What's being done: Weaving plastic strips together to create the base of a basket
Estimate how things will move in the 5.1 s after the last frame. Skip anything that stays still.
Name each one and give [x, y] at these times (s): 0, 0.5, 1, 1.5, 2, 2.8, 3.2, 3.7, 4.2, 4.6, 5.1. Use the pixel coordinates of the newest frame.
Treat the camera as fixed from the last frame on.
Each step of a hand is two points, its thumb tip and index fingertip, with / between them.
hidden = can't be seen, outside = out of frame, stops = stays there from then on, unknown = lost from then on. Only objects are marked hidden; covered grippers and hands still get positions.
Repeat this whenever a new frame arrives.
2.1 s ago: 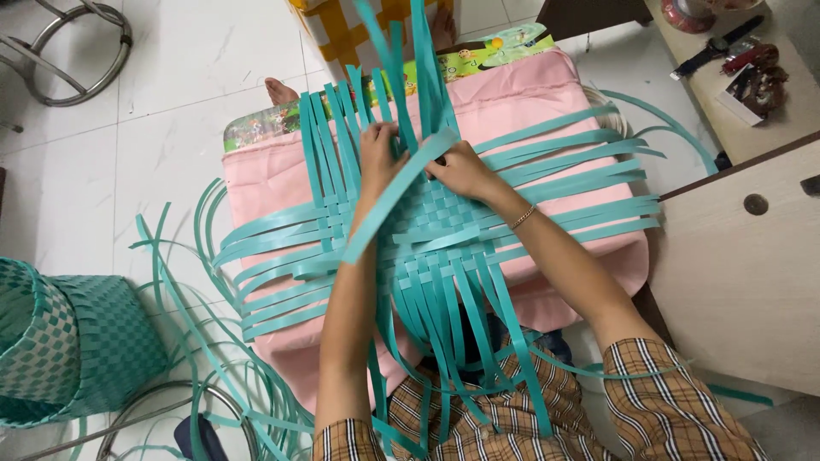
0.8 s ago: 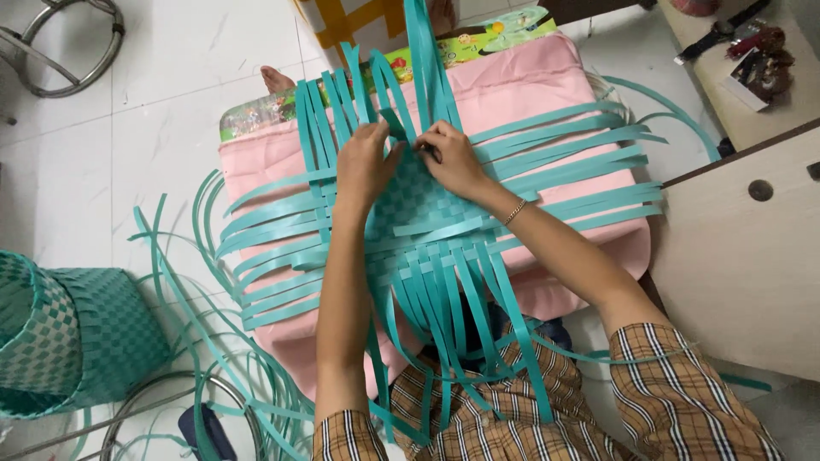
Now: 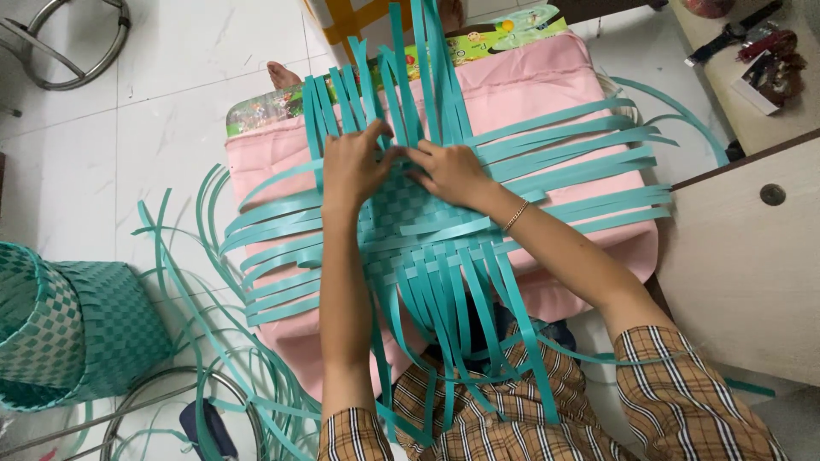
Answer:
long teal plastic weaving strip: [416, 151] [418, 146] [421, 148] [431, 140] [437, 133] [415, 155] [411, 161] [409, 163] [394, 148] [386, 147] [383, 153]
left hand: [394, 151]/[386, 140] [422, 190]/[428, 210] [388, 145]/[385, 117] [392, 131]/[373, 101] [393, 190]/[395, 183] [395, 203]/[408, 170] [390, 175]/[387, 161] [392, 156]/[380, 100] [361, 164]/[363, 154] [372, 156]/[357, 116] [380, 152]/[355, 109]
right hand: [409, 173]/[406, 152] [405, 156]/[415, 147] [422, 143]/[418, 151] [425, 142]/[431, 166] [426, 146]/[434, 160] [410, 163]/[406, 154] [416, 160]/[410, 158] [387, 185]/[393, 165] [385, 159]/[394, 165] [383, 160]/[387, 154] [382, 162]/[382, 159]

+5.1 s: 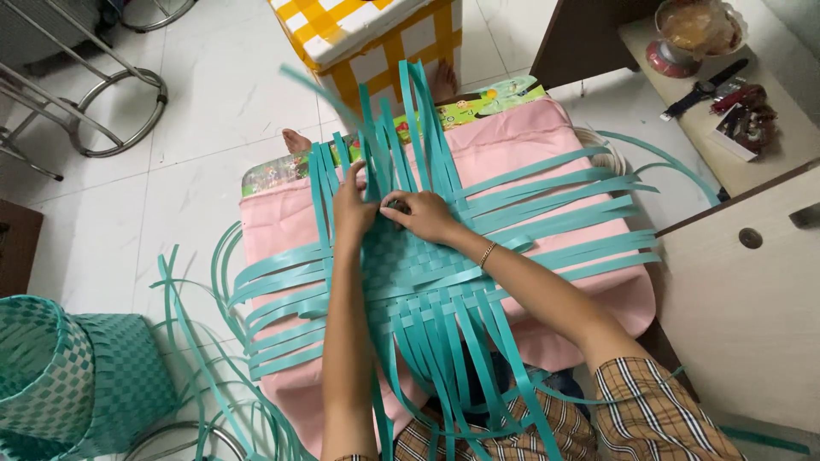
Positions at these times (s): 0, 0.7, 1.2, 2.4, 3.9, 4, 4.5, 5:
teal woven basket base: [415, 261] [416, 261] [415, 258] [428, 247] [414, 256] stops
long teal plastic weaving strip: [386, 202] [390, 202] [392, 209] [427, 200] [384, 216] [379, 214] [369, 197] [364, 202]
left hand: [384, 200]/[363, 164] [379, 229]/[379, 219] [375, 226]/[365, 199] [387, 214]/[369, 205] [335, 200]/[333, 219] [334, 199]/[332, 219] [324, 198]/[291, 198] [354, 215]/[345, 198]
right hand: [385, 210]/[385, 208] [390, 205]/[393, 200] [394, 215]/[389, 206] [473, 169]/[480, 167] [368, 230]/[355, 210] [359, 229]/[353, 215] [358, 198]/[366, 215] [359, 201]/[363, 211]

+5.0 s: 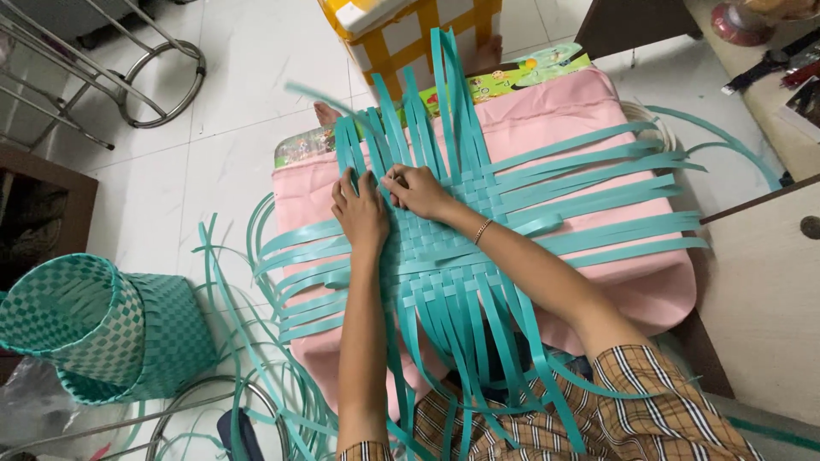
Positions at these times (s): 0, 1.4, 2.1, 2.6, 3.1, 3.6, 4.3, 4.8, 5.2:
long teal plastic weaving strip: [391, 182] [395, 195] [386, 201] [382, 192] [384, 192] [384, 189] [382, 188] [381, 192] [381, 195]
left hand: [380, 195]/[371, 177] [367, 204]/[368, 196] [350, 211]/[353, 213] [364, 210]/[359, 199] [365, 206]/[346, 196] [366, 200]/[345, 190] [363, 193]/[349, 185] [356, 201]/[355, 196] [366, 201]/[368, 191]
right hand: [385, 181]/[389, 191] [391, 195]/[387, 195] [371, 215]/[368, 199] [375, 201]/[372, 187] [374, 194]/[375, 187] [368, 192]/[377, 184] [370, 191]/[377, 183] [373, 184]/[381, 185] [369, 200]/[374, 195]

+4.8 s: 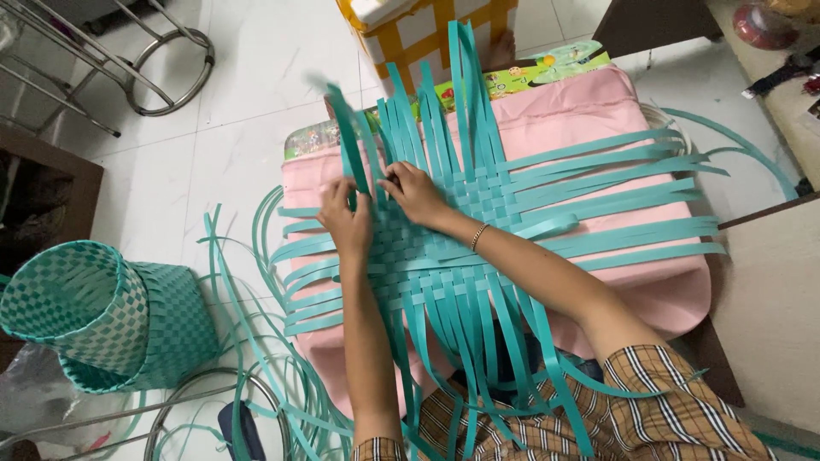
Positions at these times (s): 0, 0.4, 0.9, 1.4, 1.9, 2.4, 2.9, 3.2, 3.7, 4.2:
long teal plastic weaving strip: [388, 187] [388, 190] [407, 187] [434, 188] [432, 190] [428, 192] stops
left hand: [363, 197]/[362, 191] [373, 196]/[375, 186] [372, 196]/[362, 175] [331, 200]/[322, 187] [373, 225]/[347, 203] [355, 215]/[347, 206] [298, 211]/[289, 195] [252, 247]/[254, 241] [260, 254]/[257, 241] [223, 255]/[217, 245]
right hand: [380, 179]/[389, 180] [376, 195]/[381, 190] [381, 199]/[382, 187] [504, 175]/[511, 146] [491, 180]/[508, 167] [463, 204]/[455, 172] [457, 217]/[451, 178] stops

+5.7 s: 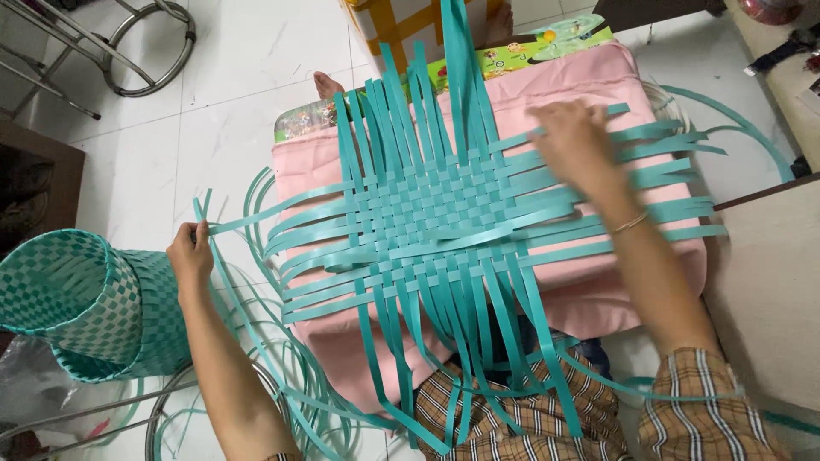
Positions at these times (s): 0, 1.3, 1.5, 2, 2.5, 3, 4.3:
teal woven basket base: [436, 220] [451, 218] [452, 219] [448, 220] [448, 221] [448, 222] [436, 225]
long teal plastic weaving strip: [423, 168] [449, 155] [453, 149] [441, 155] [441, 166] stops
left hand: [205, 222]/[205, 230] [365, 222]/[359, 188] [363, 222]/[358, 189] [393, 204]/[365, 160] [391, 200]/[367, 183] [416, 215]/[398, 169] [486, 312]/[486, 312]
right hand: [526, 130]/[529, 113] [668, 110]/[676, 87] [693, 97]/[707, 81] [494, 173]/[503, 122] [491, 173]/[509, 148] [473, 212]/[474, 151] [487, 319]/[490, 316]

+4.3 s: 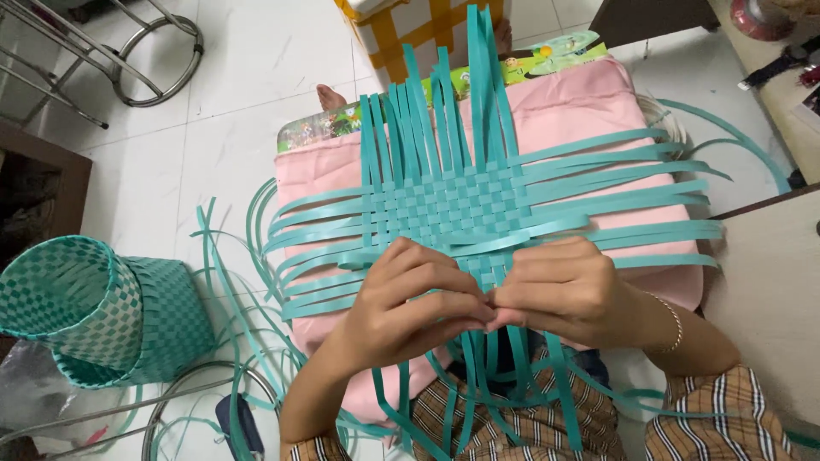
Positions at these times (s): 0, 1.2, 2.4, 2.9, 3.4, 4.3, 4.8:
left hand: [490, 310]/[490, 310] [469, 312]/[455, 317] [383, 228]/[355, 195] [376, 289]/[346, 286] [384, 308]/[374, 294] [403, 303]/[378, 299] [401, 300]/[387, 303]
right hand: [491, 317]/[492, 316] [478, 324]/[485, 332] [466, 212]/[466, 149] [381, 209]/[361, 201] [371, 215]/[358, 211] [368, 215]/[372, 230] [365, 214]/[374, 227]

